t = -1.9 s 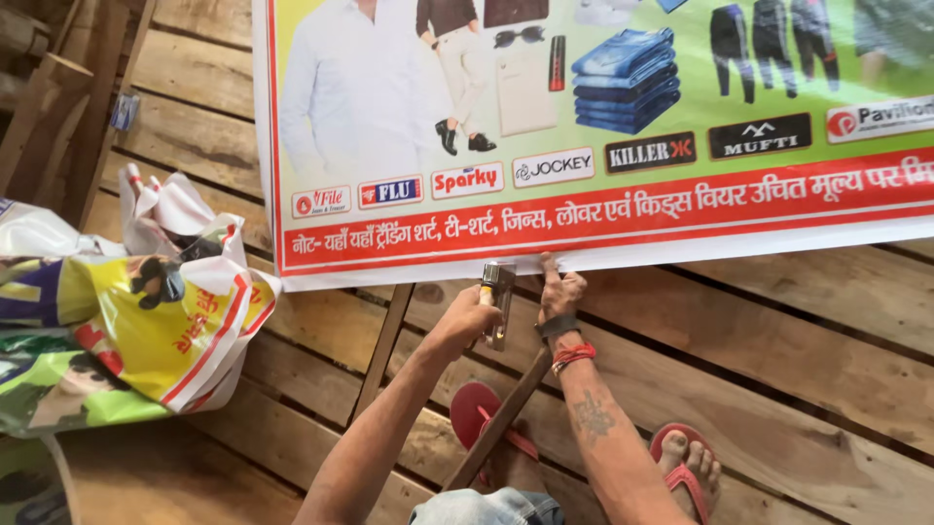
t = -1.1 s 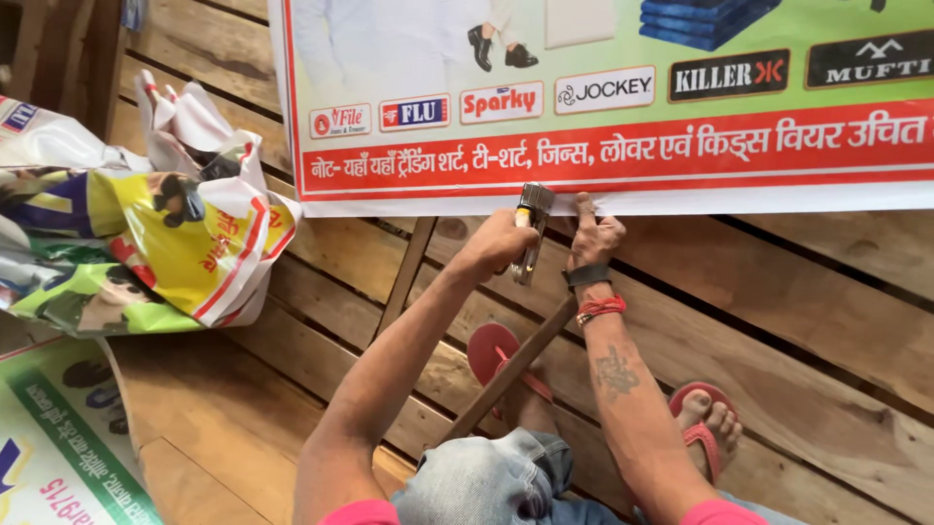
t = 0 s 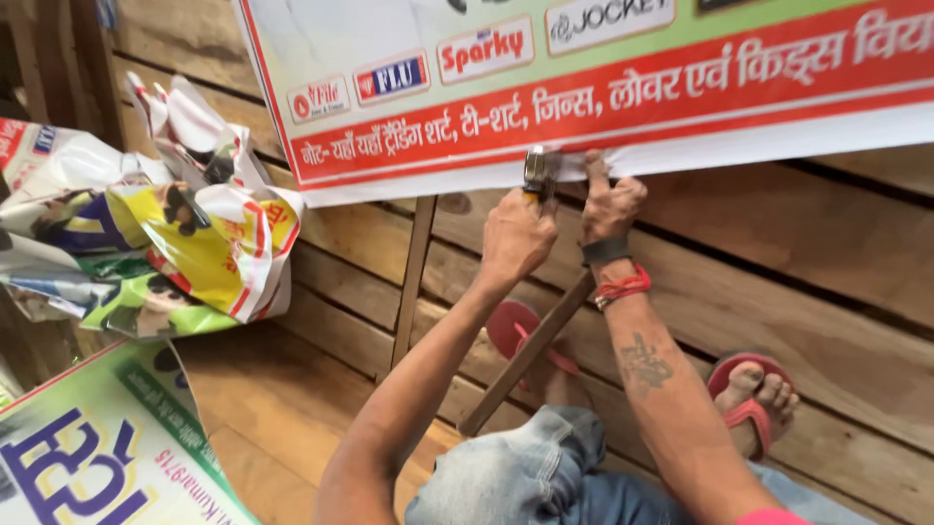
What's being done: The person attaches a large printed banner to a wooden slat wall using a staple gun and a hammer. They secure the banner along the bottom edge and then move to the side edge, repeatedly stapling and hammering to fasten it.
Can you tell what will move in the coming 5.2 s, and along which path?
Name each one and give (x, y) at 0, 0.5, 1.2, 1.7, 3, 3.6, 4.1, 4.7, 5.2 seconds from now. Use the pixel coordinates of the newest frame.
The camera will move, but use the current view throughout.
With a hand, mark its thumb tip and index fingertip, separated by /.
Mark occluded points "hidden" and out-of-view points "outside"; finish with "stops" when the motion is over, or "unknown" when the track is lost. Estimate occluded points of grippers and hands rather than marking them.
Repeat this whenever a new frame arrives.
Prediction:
metal staple gun: (539, 178) (538, 221) (483, 231) (479, 239) (559, 216) (567, 214) (503, 255) (464, 268) (464, 268)
wooden-handled hammer: (528, 351) (528, 351) (528, 351) (528, 351) (528, 351) (528, 351) (528, 351) (554, 333) (522, 304)
large clothing advertisement banner: (584, 73) (599, 56) (614, 46) (604, 74) (604, 95) (592, 107) (607, 94) (563, 110) (591, 102)
left hand: (553, 205)/(542, 206) (554, 245)/(542, 240) (504, 246)/(497, 251) (494, 264)/(495, 257) (562, 256)/(549, 251) (570, 247)/(560, 241) (516, 274)/(513, 274) (582, 351)/(556, 314) (533, 305)/(536, 293)
right hand: (591, 151)/(613, 205) (596, 136)/(604, 181) (823, 70)/(827, 101) (692, 164)/(684, 184) (646, 183)/(674, 219) (645, 194)/(671, 240) (648, 179)/(670, 221) (667, 181)/(685, 201) (673, 176)/(686, 202)

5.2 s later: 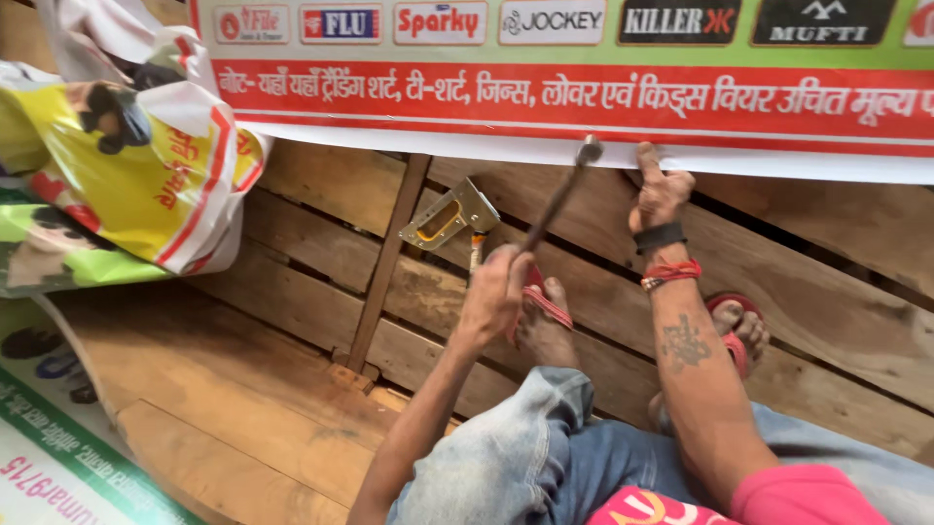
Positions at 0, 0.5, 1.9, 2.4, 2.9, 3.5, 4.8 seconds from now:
wooden-handled hammer: (540, 230) (545, 189) (441, 176) (353, 182) (391, 181) hidden (337, 256)
large clothing advertisement banner: (576, 67) (581, 67) (538, 69) (515, 71) (510, 68) (567, 50) (555, 77)
left hand: (526, 252)/(524, 243) (536, 233)/(524, 210) (463, 244)/(432, 223) (397, 229)/(368, 218) (408, 222)/(387, 211) (352, 258)/(325, 254) (476, 155)/(470, 145)
right hand: (644, 142)/(652, 167) (644, 144)/(654, 180) (644, 134)/(664, 174) (647, 133)/(656, 132) (648, 129)/(659, 137) (788, 123)/(781, 139) (683, 157)/(690, 206)

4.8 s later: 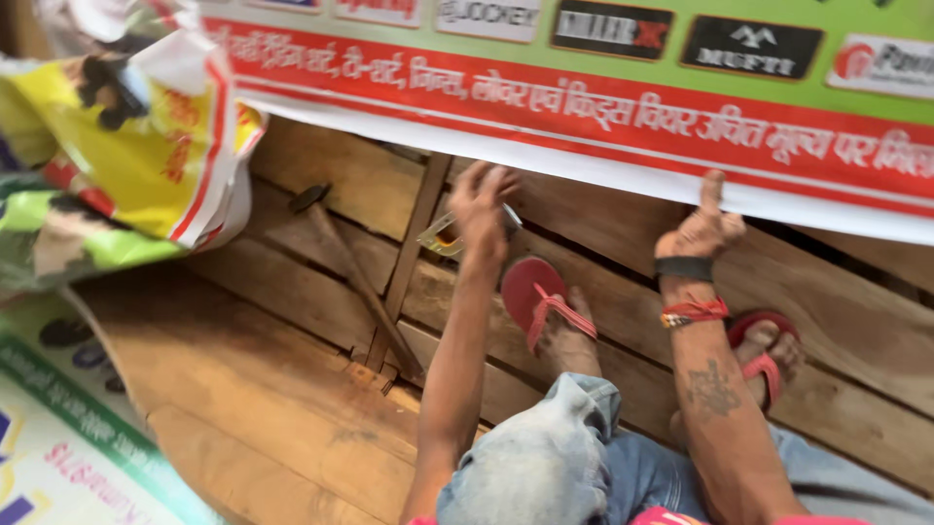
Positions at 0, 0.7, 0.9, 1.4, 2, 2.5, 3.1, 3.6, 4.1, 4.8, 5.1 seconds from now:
metal staple gun: (455, 230) (482, 221) (487, 223) (622, 185) (635, 180) (631, 175) (625, 240) (726, 201) (711, 198) (674, 239) (728, 240)
large clothing advertisement banner: (584, 80) (584, 92) (592, 84) (590, 85) (597, 88) (591, 90) (608, 70) (614, 82) (610, 81) (609, 67) (612, 74)
left hand: (498, 166)/(491, 155) (498, 256)/(465, 223) (482, 245)/(467, 224) (584, 221)/(573, 213) (597, 219)/(579, 216) (591, 220)/(582, 213) (576, 264)/(573, 257) (652, 233)/(634, 228) (639, 235)/(621, 233) (612, 257)/(599, 246) (644, 258)/(641, 249)
right hand: (722, 171)/(727, 223) (643, 169)/(660, 210) (641, 167)/(656, 208) (633, 166)/(649, 209) (635, 175)/(636, 219) (625, 180)/(636, 234) (702, 184)/(697, 192) (728, 192)/(701, 223) (715, 196)/(691, 237) (732, 190)/(713, 214) (762, 198)/(746, 222)

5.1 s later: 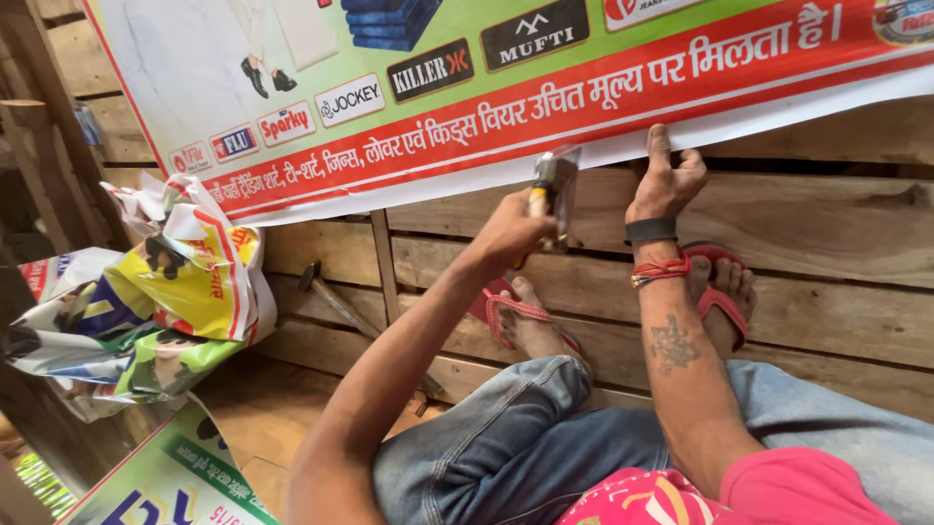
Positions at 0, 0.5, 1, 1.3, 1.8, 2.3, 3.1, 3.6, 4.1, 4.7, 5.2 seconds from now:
metal staple gun: (553, 193) (560, 166) (562, 158) (499, 241) (410, 244) (410, 193) (365, 219) (506, 206) (478, 173) (484, 180) (482, 188)
large clothing advertisement banner: (467, 85) (460, 83) (459, 81) (462, 75) (459, 87) (473, 58) (407, 80) (410, 85) (408, 94) (417, 102) (402, 107)
left hand: (554, 227)/(553, 219) (563, 204)/(553, 212) (566, 198)/(550, 199) (492, 271)/(477, 249) (435, 251)/(432, 233) (432, 183)/(423, 168) (398, 241)/(380, 216) (510, 244)/(515, 229) (483, 213)/(480, 201) (487, 220)/(484, 205) (497, 210)/(483, 218)
right hand: (663, 124)/(663, 152) (656, 133)/(652, 159) (662, 129)/(657, 160) (848, 90)/(908, 121) outside outside (670, 125)/(697, 129) (550, 131)/(575, 154) (542, 143)/(575, 183) (529, 156)/(564, 193) (523, 174)/(543, 214)

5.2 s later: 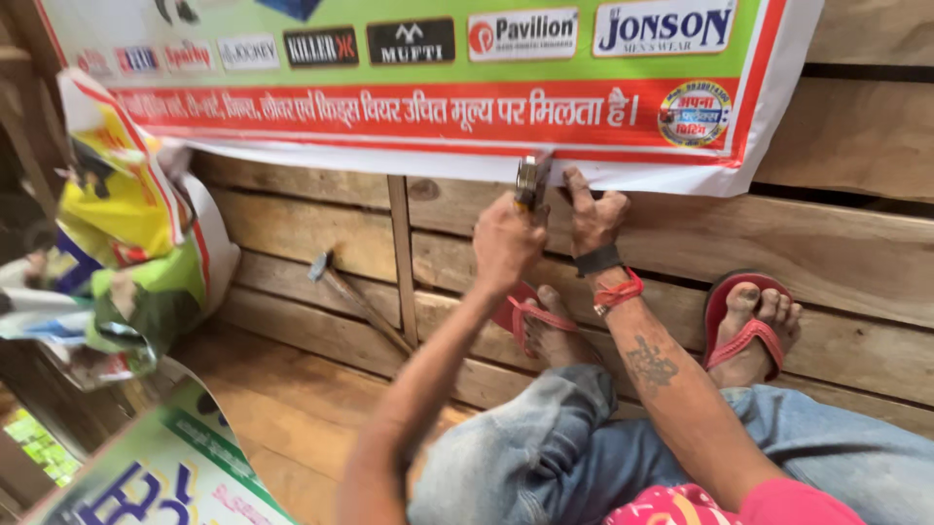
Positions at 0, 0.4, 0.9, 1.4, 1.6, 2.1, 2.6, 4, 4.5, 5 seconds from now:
metal staple gun: (531, 182) (539, 221) (595, 179) (602, 192) (607, 193) (617, 192) (626, 194) (590, 206) (611, 190) (623, 182)
large clothing advertisement banner: (438, 80) (432, 70) (425, 61) (421, 66) (427, 74) (436, 89) (442, 85) (432, 57) stops
left hand: (547, 207)/(528, 213) (545, 246)/(535, 241) (591, 220)/(577, 207) (597, 244)/(580, 221) (601, 248)/(585, 216) (616, 243)/(593, 231) (619, 226)/(597, 226) (583, 259)/(590, 231) (602, 238)/(587, 204) (609, 220)/(591, 215)
right hand: (571, 168)/(587, 210) (583, 147)/(589, 186) (642, 152)/(637, 197) (634, 170)/(628, 219) (633, 176)/(619, 216) (635, 184)/(621, 220) (652, 159)/(638, 203) (658, 153)/(652, 204) (644, 162)/(636, 207) (638, 171)/(622, 210)

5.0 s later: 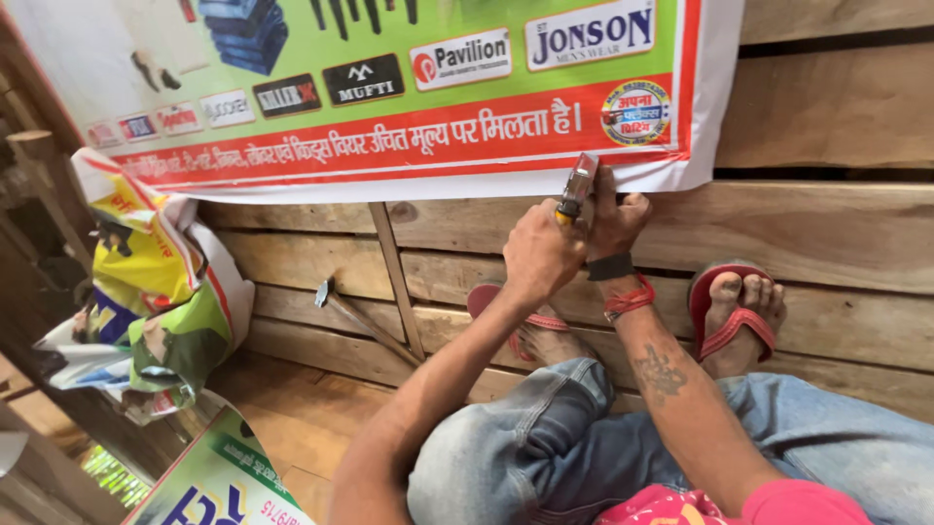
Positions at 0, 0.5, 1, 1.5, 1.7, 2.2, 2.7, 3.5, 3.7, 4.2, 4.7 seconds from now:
metal staple gun: (576, 190) (542, 233) (473, 246) stops
wooden-handled hammer: (371, 327) (371, 327) (367, 328) (405, 303) (399, 256) (452, 238) (498, 215) (441, 282) (407, 301) (419, 303) (419, 303)
large clothing advertisement banner: (387, 88) (387, 86) (432, 100) (459, 95) (460, 89) (434, 103) (400, 100) (373, 76) (350, 56) (357, 47) (333, 44)
left hand: (578, 222)/(561, 219) (552, 257)/(532, 240) (401, 291)/(370, 309) (437, 290)/(439, 281) (451, 256)/(439, 241) (492, 255)/(474, 240) (520, 247)/(507, 235) (462, 284)/(444, 276) (427, 295)/(397, 302) (580, 117)/(584, 112) (575, 117)/(574, 113)
right hand: (606, 167)/(598, 206) (613, 146)/(609, 171) (623, 118)/(651, 147) (605, 127)/(614, 133) (605, 125)/(613, 128) (600, 135)/(603, 139) (591, 142)/(592, 147) outside outside outside outside

